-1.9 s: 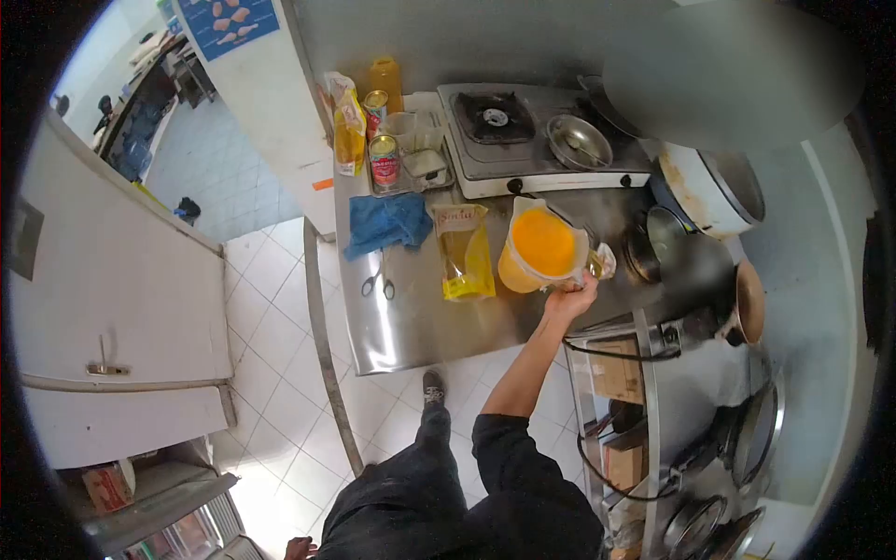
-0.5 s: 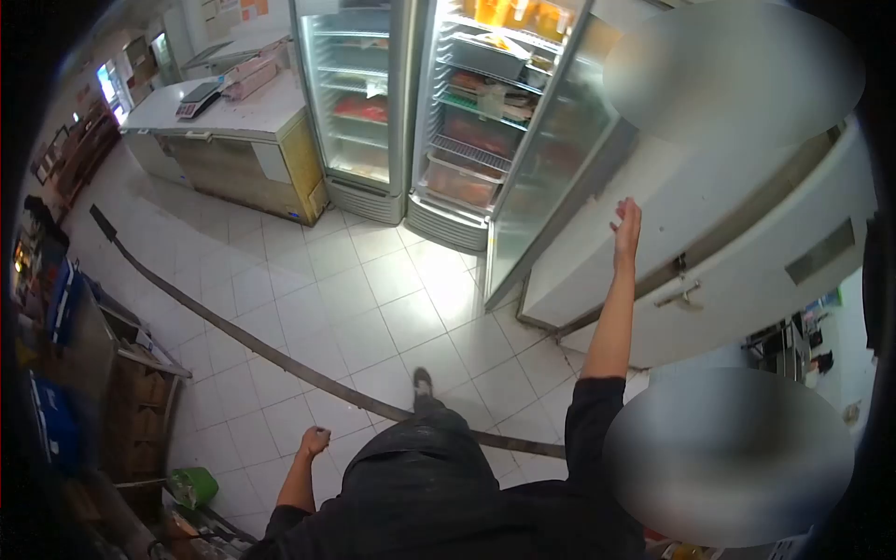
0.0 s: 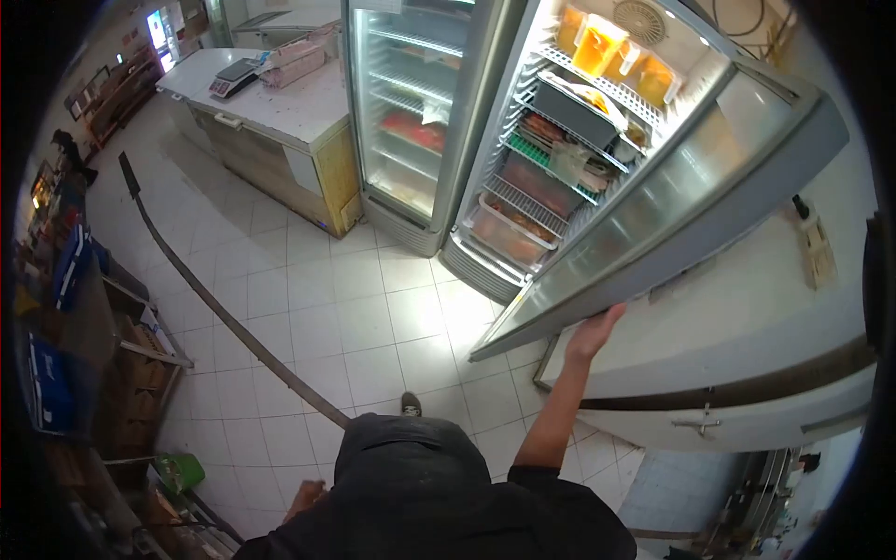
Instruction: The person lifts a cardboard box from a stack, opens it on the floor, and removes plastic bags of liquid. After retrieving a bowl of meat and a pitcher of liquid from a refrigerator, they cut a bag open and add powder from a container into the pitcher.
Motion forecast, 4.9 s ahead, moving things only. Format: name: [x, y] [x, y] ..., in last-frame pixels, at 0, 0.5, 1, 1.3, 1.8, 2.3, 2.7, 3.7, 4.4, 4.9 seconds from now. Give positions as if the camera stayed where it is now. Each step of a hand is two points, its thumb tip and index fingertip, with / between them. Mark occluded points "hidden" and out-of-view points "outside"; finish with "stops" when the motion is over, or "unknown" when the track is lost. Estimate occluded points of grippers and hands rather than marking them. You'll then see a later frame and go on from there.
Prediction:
glass refrigerator door: [658, 224] [555, 119] [584, 122] [568, 117] [536, 142] stops
left hand: [321, 478]/[324, 484] [304, 376]/[302, 380] [326, 445]/[335, 449] [325, 421]/[331, 427] [393, 505]/[394, 511] [450, 546]/[454, 546] outside outside outside outside
right hand: [624, 307]/[616, 286] [483, 117]/[491, 125] [510, 91]/[514, 93] [507, 86]/[508, 89] [437, 253]/[438, 247] [404, 398]/[408, 397] [396, 432]/[397, 430] outside outside unknown

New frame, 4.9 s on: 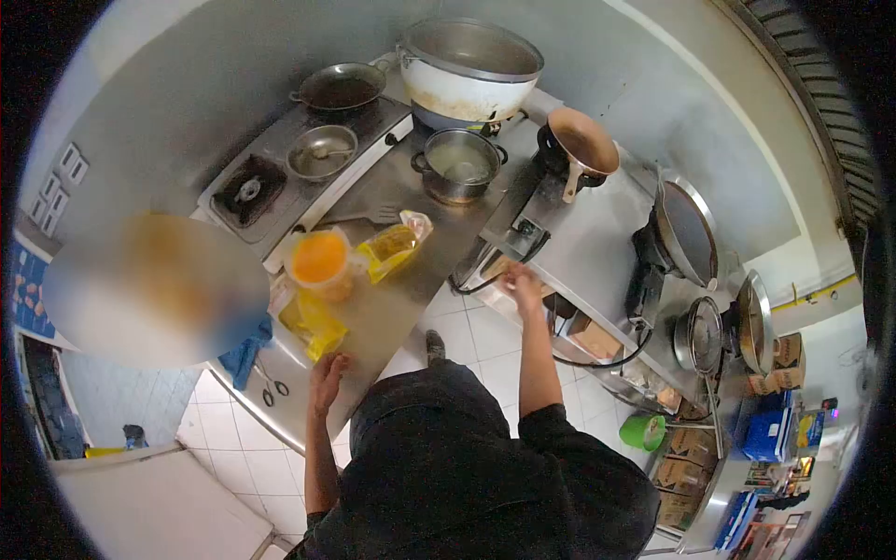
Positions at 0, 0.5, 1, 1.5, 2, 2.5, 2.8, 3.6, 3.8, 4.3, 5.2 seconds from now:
yellow Sovia cooking oil pouch: [393, 245] [393, 245] [393, 245] [392, 250] [397, 241] [418, 232] [417, 245] [414, 240] [421, 236] stops
black-handled scissors: [270, 385] [270, 385] [270, 385] [270, 385] [270, 385] [270, 385] [270, 385] [270, 385] [270, 385] [287, 400] [445, 217]
left hand: [340, 358]/[344, 356] [392, 317]/[390, 322] [351, 290]/[354, 290] [326, 343]/[324, 344] [389, 283]/[386, 280] [405, 231]/[392, 227] [400, 220]/[396, 223] [350, 261]/[344, 255] [283, 362]/[272, 368] [297, 400]/[295, 412] [414, 232]/[405, 213]
right hand: [515, 269]/[506, 265] [602, 195]/[598, 198] [397, 246]/[393, 240] [421, 212]/[423, 198] [404, 207]/[408, 202] [401, 212]/[409, 212] [417, 215]/[417, 214] [419, 220]/[413, 209] [408, 209]/[406, 196] [401, 292]/[395, 286] [461, 231]/[441, 223]

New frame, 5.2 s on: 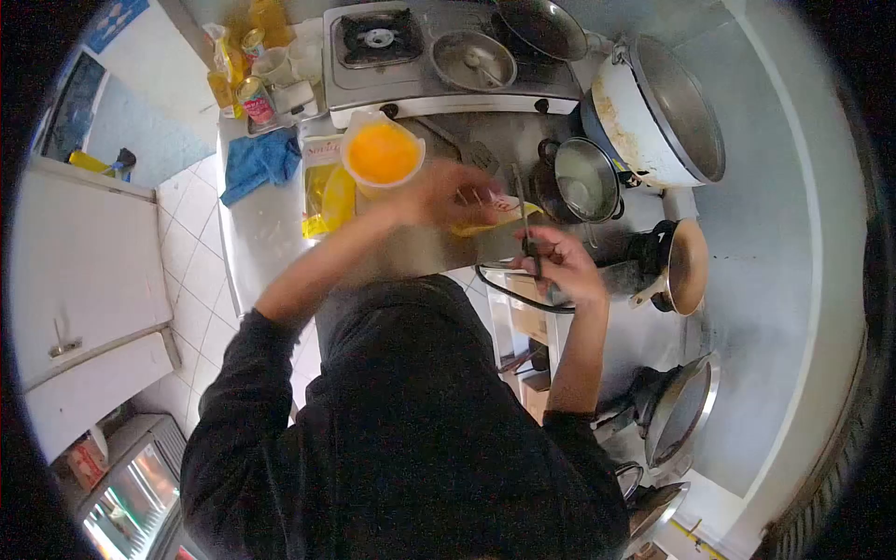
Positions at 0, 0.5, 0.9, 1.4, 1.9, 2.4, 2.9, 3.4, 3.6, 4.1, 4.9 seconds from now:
yellow Sovia cooking oil pouch: [497, 214] [485, 207] [484, 205] [484, 207] [485, 206] [487, 209] [487, 209] [487, 209] [487, 209] [478, 213] [691, 349]
black-handled scissors: [528, 235] [530, 212] [529, 200] [509, 193] [507, 189] [536, 169] [523, 230] [503, 217] stops
small plastic pouch corner: hidden hidden hidden hidden hidden [487, 147] [404, 249] [401, 236] [400, 231] [398, 220] [398, 220]
left hand: [488, 223]/[497, 196] [478, 184]/[478, 180] [476, 180]/[478, 178] [479, 179]/[483, 178] [479, 177]/[486, 175] [485, 146]/[483, 142] [400, 246]/[399, 247] [405, 245]/[398, 239] [406, 255]/[402, 249] [429, 242]/[427, 236] [662, 303]/[664, 316]
right hand: [529, 263]/[520, 235] [550, 240]/[544, 205] [538, 218]/[526, 192] [529, 206]/[516, 184] [524, 198]/[508, 178] [547, 186]/[542, 166] [521, 232]/[532, 225] [531, 210]/[537, 209] [532, 186]/[543, 173] [515, 219]/[507, 207] [734, 357]/[731, 357]

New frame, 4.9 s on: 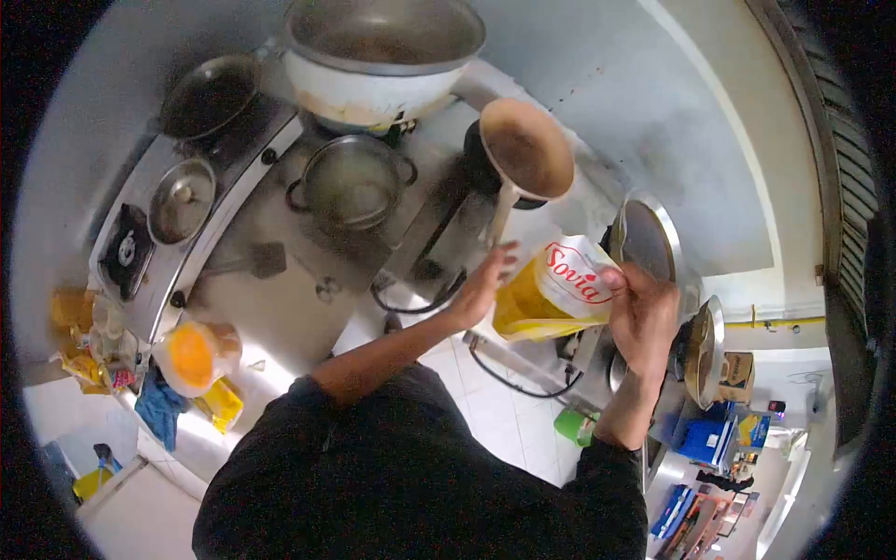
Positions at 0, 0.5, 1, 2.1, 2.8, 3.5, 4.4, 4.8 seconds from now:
yellow Sovia cooking oil pouch: [556, 290] [574, 224] [594, 217] [599, 229] [594, 217] [611, 200] [101, 392] [35, 338]
left hand: [493, 253]/[516, 252] [565, 215]/[584, 227] [598, 212]/[612, 223] [604, 225]/[617, 235] [606, 215]/[620, 224] [599, 187]/[609, 189] [180, 464]/[182, 447] [195, 505]/[198, 497]
right hand: [614, 274]/[610, 277] [589, 166]/[596, 169] [597, 154]/[605, 156] [600, 163]/[606, 164] [590, 152]/[598, 150] [649, 162]/[647, 165] [46, 398]/[51, 381] unknown

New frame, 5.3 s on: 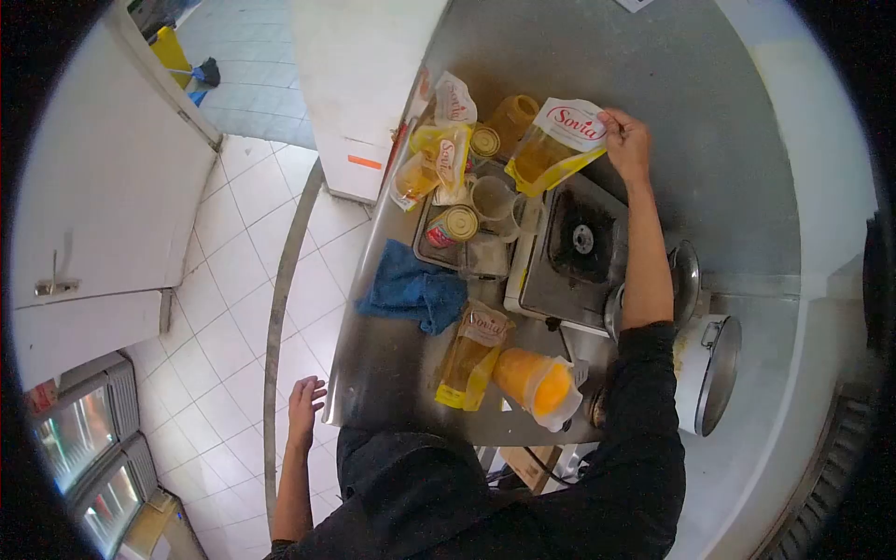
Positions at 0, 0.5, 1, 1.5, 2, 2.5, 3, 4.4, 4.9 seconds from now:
yellow Sovia cooking oil pouch: [557, 144] [537, 149] [536, 162] stops
yellow Sovia cooking oil pouch: [472, 356] [472, 356] [472, 356] [472, 356] [471, 364] [443, 407] [440, 388] [401, 229] [409, 218]
blue cloth: [413, 288] [413, 288] [413, 288] [413, 288] [413, 288] [413, 288] [406, 278] [417, 333] [431, 328]
left hand: [310, 382]/[317, 379] [320, 381]/[327, 378] [339, 386]/[345, 382] [476, 388]/[453, 358] [486, 350]/[478, 342] [450, 427]/[451, 410] [399, 335]/[403, 314] [369, 355]/[368, 343] [458, 409]/[463, 398]
right hand: [603, 115]/[601, 112] [580, 135]/[576, 130] [575, 168]/[577, 152] [511, 474]/[509, 468] [474, 434]/[477, 425] [473, 424]/[476, 406] [468, 406]/[464, 388] [412, 269]/[446, 258] [462, 453]/[466, 449]

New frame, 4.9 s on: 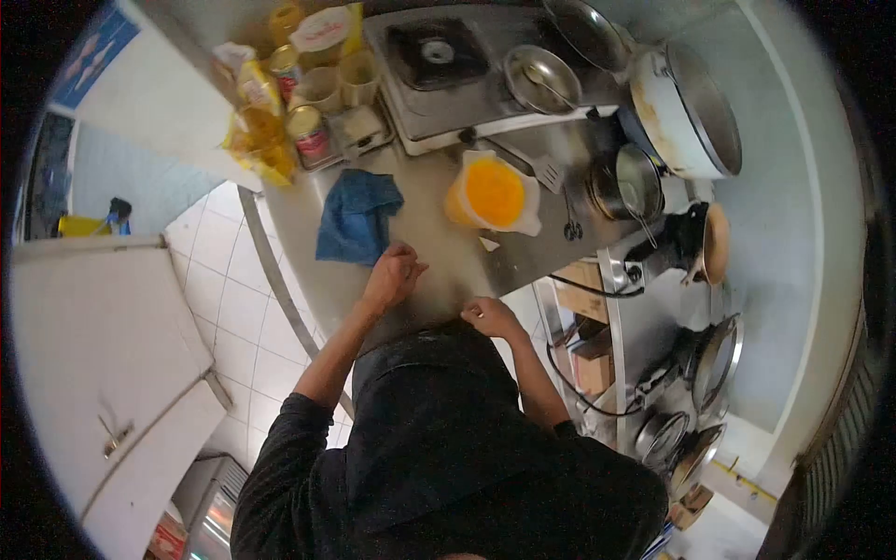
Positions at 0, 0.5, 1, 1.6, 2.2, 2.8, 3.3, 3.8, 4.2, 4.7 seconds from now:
clear plastic cover sheet: [496, 189] [496, 189] [496, 189] [496, 189] [502, 193] [520, 204] [484, 106] [437, 322] [413, 288] [407, 289]
left hand: [420, 270]/[417, 256] [452, 207]/[453, 203] [510, 230]/[514, 231] [534, 261]/[534, 281] [491, 237]/[492, 241] [509, 215]/[516, 220] [462, 190]/[471, 189] [362, 285]/[378, 270] [368, 290]/[394, 293] [349, 305]/[353, 301]
right hand: [464, 314]/[470, 309] [534, 217]/[527, 218] [546, 214]/[522, 217] [548, 227]/[533, 224] [539, 239]/[537, 223] [542, 205]/[538, 198] [478, 47]/[473, 43] [412, 314]/[411, 311] [396, 244]/[398, 232] [333, 147]/[378, 110]

